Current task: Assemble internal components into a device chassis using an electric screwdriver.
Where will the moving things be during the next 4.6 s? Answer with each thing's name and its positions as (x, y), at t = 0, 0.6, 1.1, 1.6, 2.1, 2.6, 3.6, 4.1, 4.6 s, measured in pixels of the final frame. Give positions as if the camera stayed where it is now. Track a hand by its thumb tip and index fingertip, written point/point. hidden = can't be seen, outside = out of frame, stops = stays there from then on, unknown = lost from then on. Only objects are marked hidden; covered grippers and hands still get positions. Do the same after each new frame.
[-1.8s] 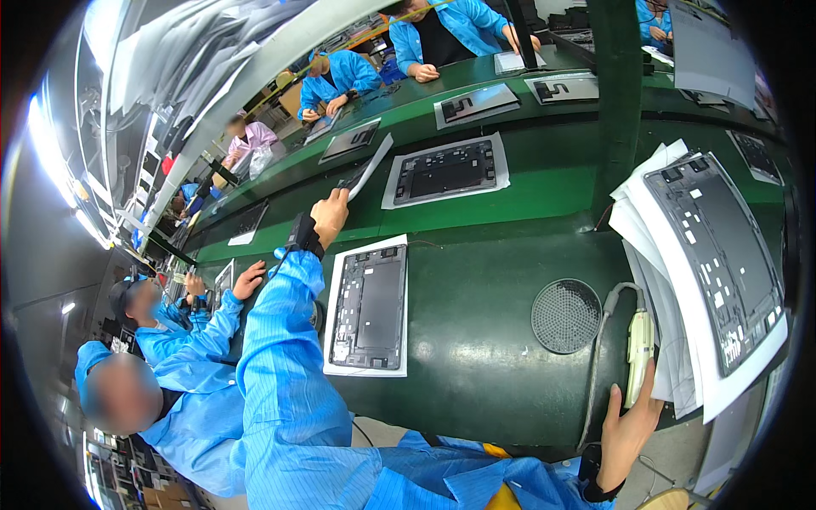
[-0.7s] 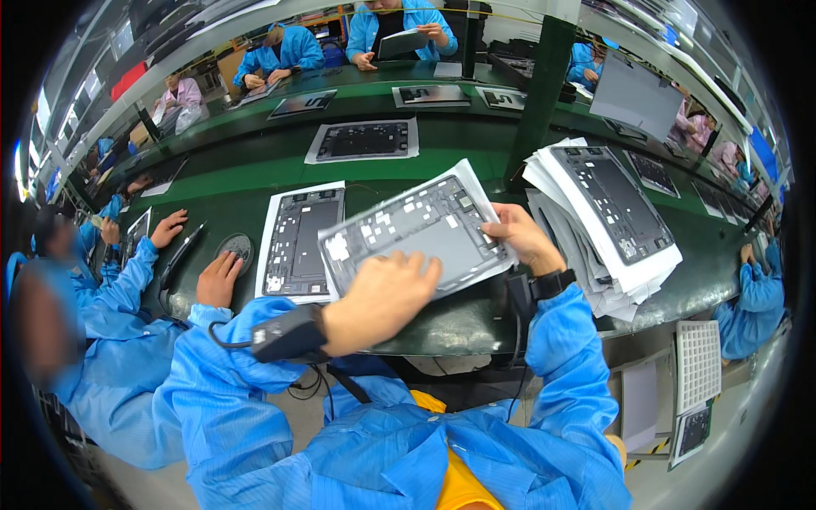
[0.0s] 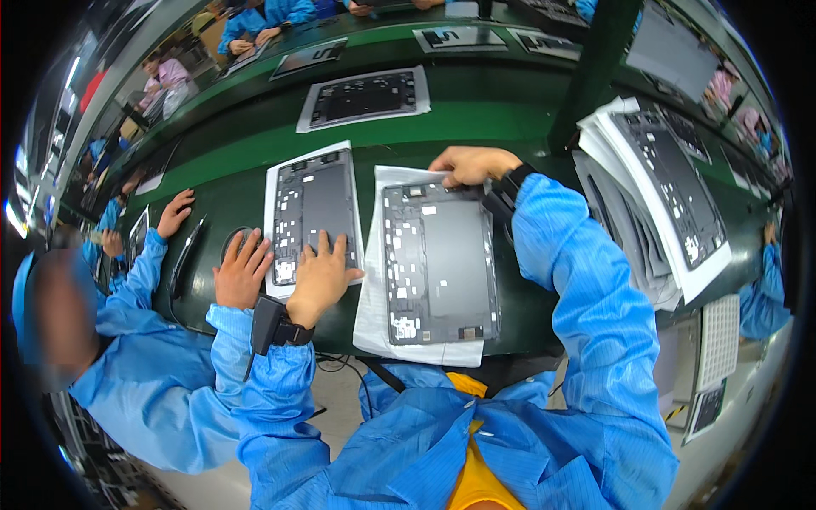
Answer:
gray tablet chassis on white sheet: (365, 97) (365, 97) (365, 97) (365, 97) (365, 97) (365, 97) (365, 105) (479, 130) (703, 209)
cream corded electric screwdriver: (599, 264) (599, 264) (605, 263) (629, 266) (619, 259) (601, 263) stops
left hand: (355, 273)/(339, 235) (401, 195)/(400, 181) (407, 210)/(404, 196) (412, 209)/(409, 197) (410, 210)/(409, 207) (405, 207)/(388, 193) (381, 125)/(384, 121) (445, 196)/(461, 173) (330, 245)/(340, 220)
right hand: (447, 187)/(433, 182) (586, 239)/(590, 205) (601, 289)/(622, 257) (612, 294)/(631, 260) (606, 279)/(620, 257) (600, 284)/(618, 262) (490, 157)/(479, 161) (526, 150)/(523, 138) (740, 277)/(734, 263)

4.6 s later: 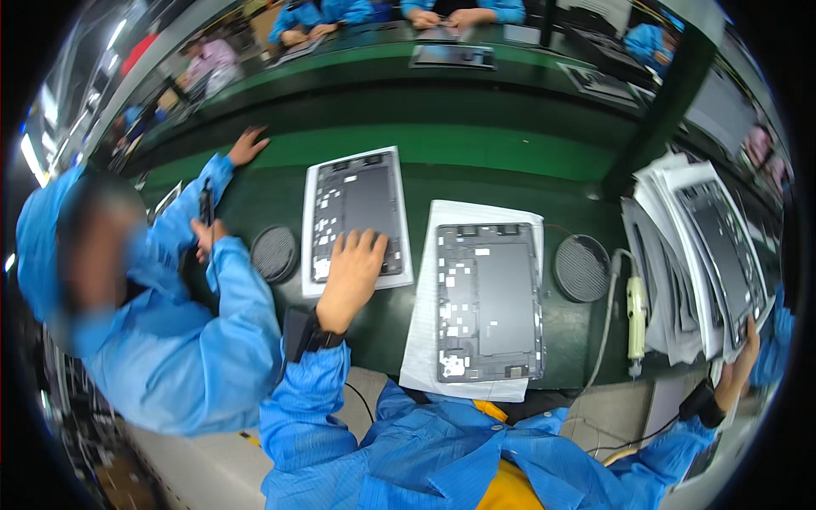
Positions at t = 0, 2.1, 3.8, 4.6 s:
gray tablet chassis on white sheet: (488, 302) (488, 302) (479, 324) (479, 313)
gray tablet chassis on white sheet: (357, 214) (314, 139) hidden hidden
gray tablet chassis on white sheet: (723, 255) (689, 225) stops
cream corded electric screwdriver: (636, 319) (636, 319) (653, 253) (619, 243)
left hand: (370, 262)/(383, 238) (405, 216)/(407, 211) (441, 271)/(442, 255) (443, 269)/(448, 252)
right hand: (749, 321)/(745, 308) outside/(683, 505) (664, 240)/(640, 227) (614, 228)/(599, 217)

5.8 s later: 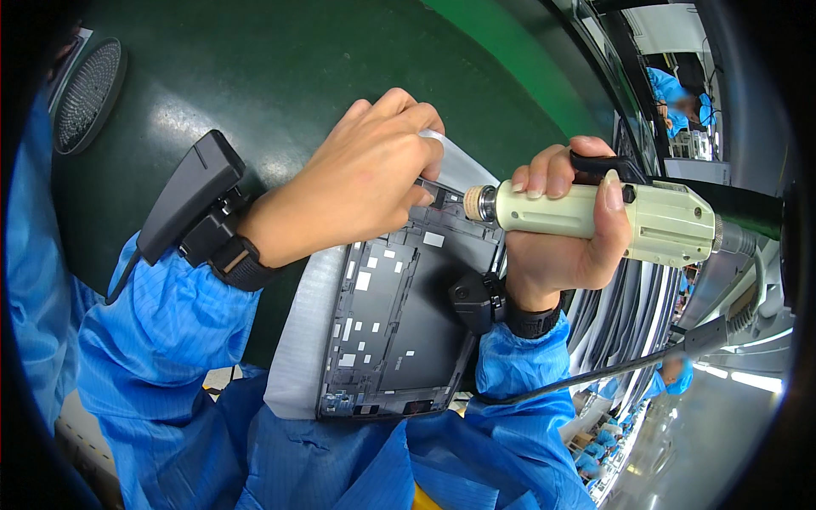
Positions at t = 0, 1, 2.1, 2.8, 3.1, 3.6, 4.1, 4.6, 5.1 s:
gray tablet chassis on white sheet: (405, 306) (403, 315) (434, 299) (426, 304) (416, 311) (391, 307) (377, 310) (419, 317) (438, 329)
cream corded electric screwdriver: (599, 214) (614, 213) (666, 306) (639, 296) (659, 314) (570, 199) (550, 184) (670, 343) (609, 423)
left hand: (415, 193)/(419, 179) (411, 199)/(430, 181) (436, 227)/(458, 215) (399, 139)/(400, 133) (378, 201)/(395, 165) (383, 203)/(397, 172) (380, 198)/(395, 167) (419, 189)/(393, 158) (388, 241)/(398, 173)
right hand: (620, 193)/(575, 131) (565, 155)/(531, 103) (641, 277)/(622, 239) (630, 271)/(611, 235) (686, 309)/(678, 256) (597, 166)/(528, 103) (546, 146)/(485, 131) (677, 322)/(670, 248) (569, 381)/(576, 357)

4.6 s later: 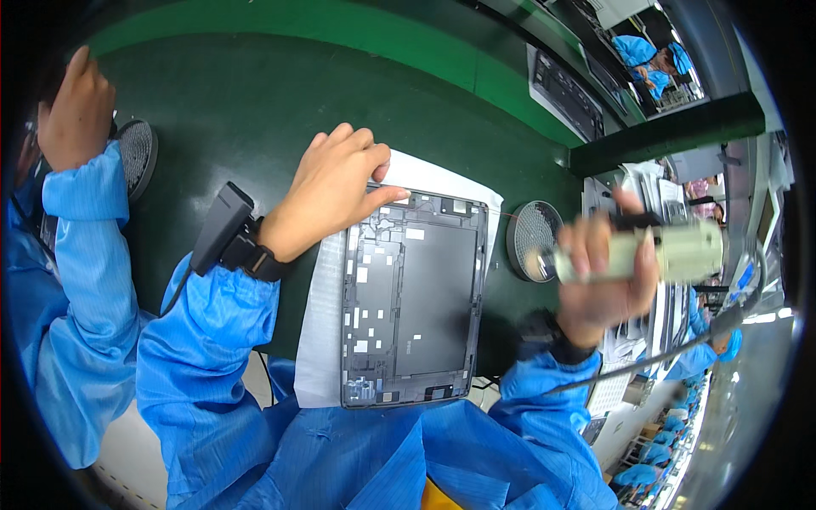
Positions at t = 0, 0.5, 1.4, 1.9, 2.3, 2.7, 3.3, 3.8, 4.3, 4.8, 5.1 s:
gray tablet chassis on white sheet: (413, 296) (427, 303) (357, 220) (363, 5) (344, 5) outside outside stops
gray tablet chassis on white sheet: (567, 93) (567, 93) (567, 93) (567, 93) (567, 93) (567, 93) (567, 93) (523, 69) (521, 70) (487, 91) (419, 204)
cream corded electric screwdriver: (634, 254) (594, 366) (566, 381) (556, 377) (559, 373) (560, 377) (562, 378) (563, 382) (565, 383) (562, 377) (563, 375)
left hand: (398, 196)/(372, 176) (379, 241)/(371, 184) (232, 229)/(241, 236) outside/(295, 2) (282, 4)/(257, 6) (303, 42)/(310, 36) (447, 18)/(433, 12) (445, 40)/(427, 27) (442, 40)/(431, 44) (392, 88)/(391, 87) (358, 283)/(356, 273)
right hand: (653, 243)/(618, 175) (586, 348)/(589, 323) (570, 379)/(578, 348) (562, 369)/(568, 345) (570, 366)/(570, 343) (574, 370)/(576, 348) stops

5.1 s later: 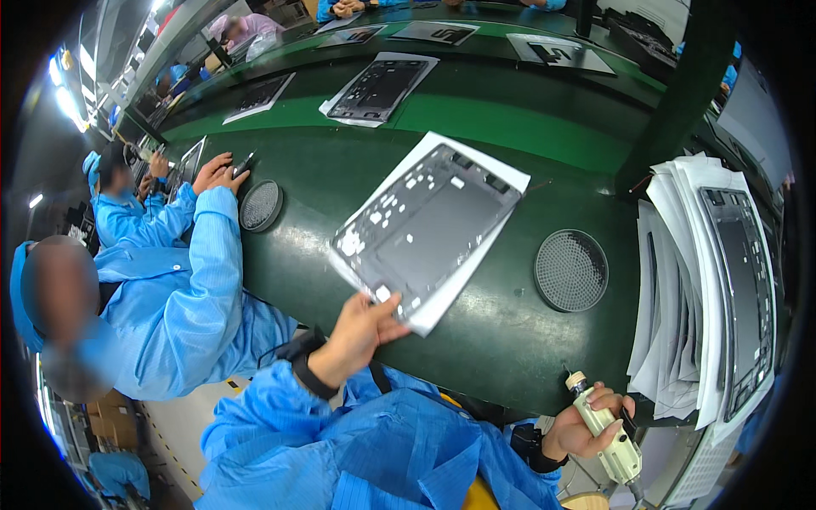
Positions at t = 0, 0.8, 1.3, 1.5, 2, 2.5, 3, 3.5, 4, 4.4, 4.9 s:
gray tablet chassis on white sheet: (427, 229) (431, 302) (431, 302) (431, 302) (438, 326) (442, 325) (449, 324) (441, 325) (435, 329) (429, 329) (437, 328)
cream corded electric screwdriver: (604, 427) (611, 430) (618, 446) (613, 437) (680, 321) (652, 282) (651, 276) (656, 280) (475, 202) (464, 210) (569, 232)
left hand: (396, 294)/(404, 292) (272, 157)/(258, 129) (288, 414)/(225, 376) (252, 284)/(183, 205) (437, 250)/(437, 233) (437, 258)/(439, 242) (439, 257)/(446, 245) (445, 255)/(449, 241) (442, 259)/(443, 249) (438, 259)/(439, 249) (434, 264)/(444, 255)
right hand: (617, 424)/(624, 397) (625, 427)/(639, 396) (636, 442)/(644, 417) (624, 429)/(634, 397) (689, 299)/(659, 265) (642, 256)/(624, 239) (632, 250)/(617, 243) (673, 260)/(644, 222) (452, 197)/(447, 189) (433, 211)/(443, 209) (537, 212)/(533, 179)

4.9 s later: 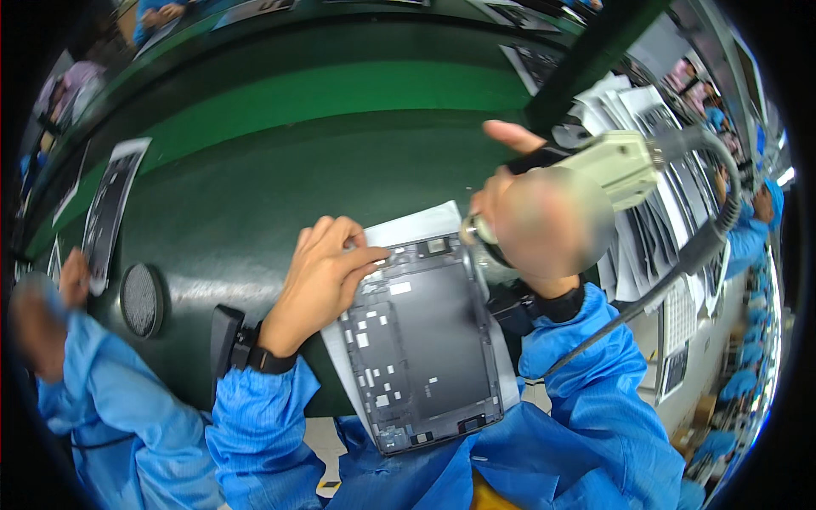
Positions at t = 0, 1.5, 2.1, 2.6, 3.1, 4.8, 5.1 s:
gray tablet chassis on white sheet: (418, 342) (418, 335) (424, 345) (422, 346) (426, 342) (273, 81) (279, 65)
cream corded electric screwdriver: (574, 185) (608, 212) (415, 196) (406, 204) (415, 192) (597, 329) (601, 321)
left hand: (373, 270)/(382, 255) (354, 247)/(355, 241) (363, 281)/(362, 254) (367, 280)/(364, 256) (370, 267)/(366, 244) (224, 105)/(233, 121) (228, 91)/(218, 102)
right hand: (539, 172)/(489, 127) (602, 190)/(568, 170) (373, 201)/(349, 185) (379, 195)/(355, 193) (357, 202)/(342, 169) (592, 322)/(582, 301) (605, 312)/(596, 292)

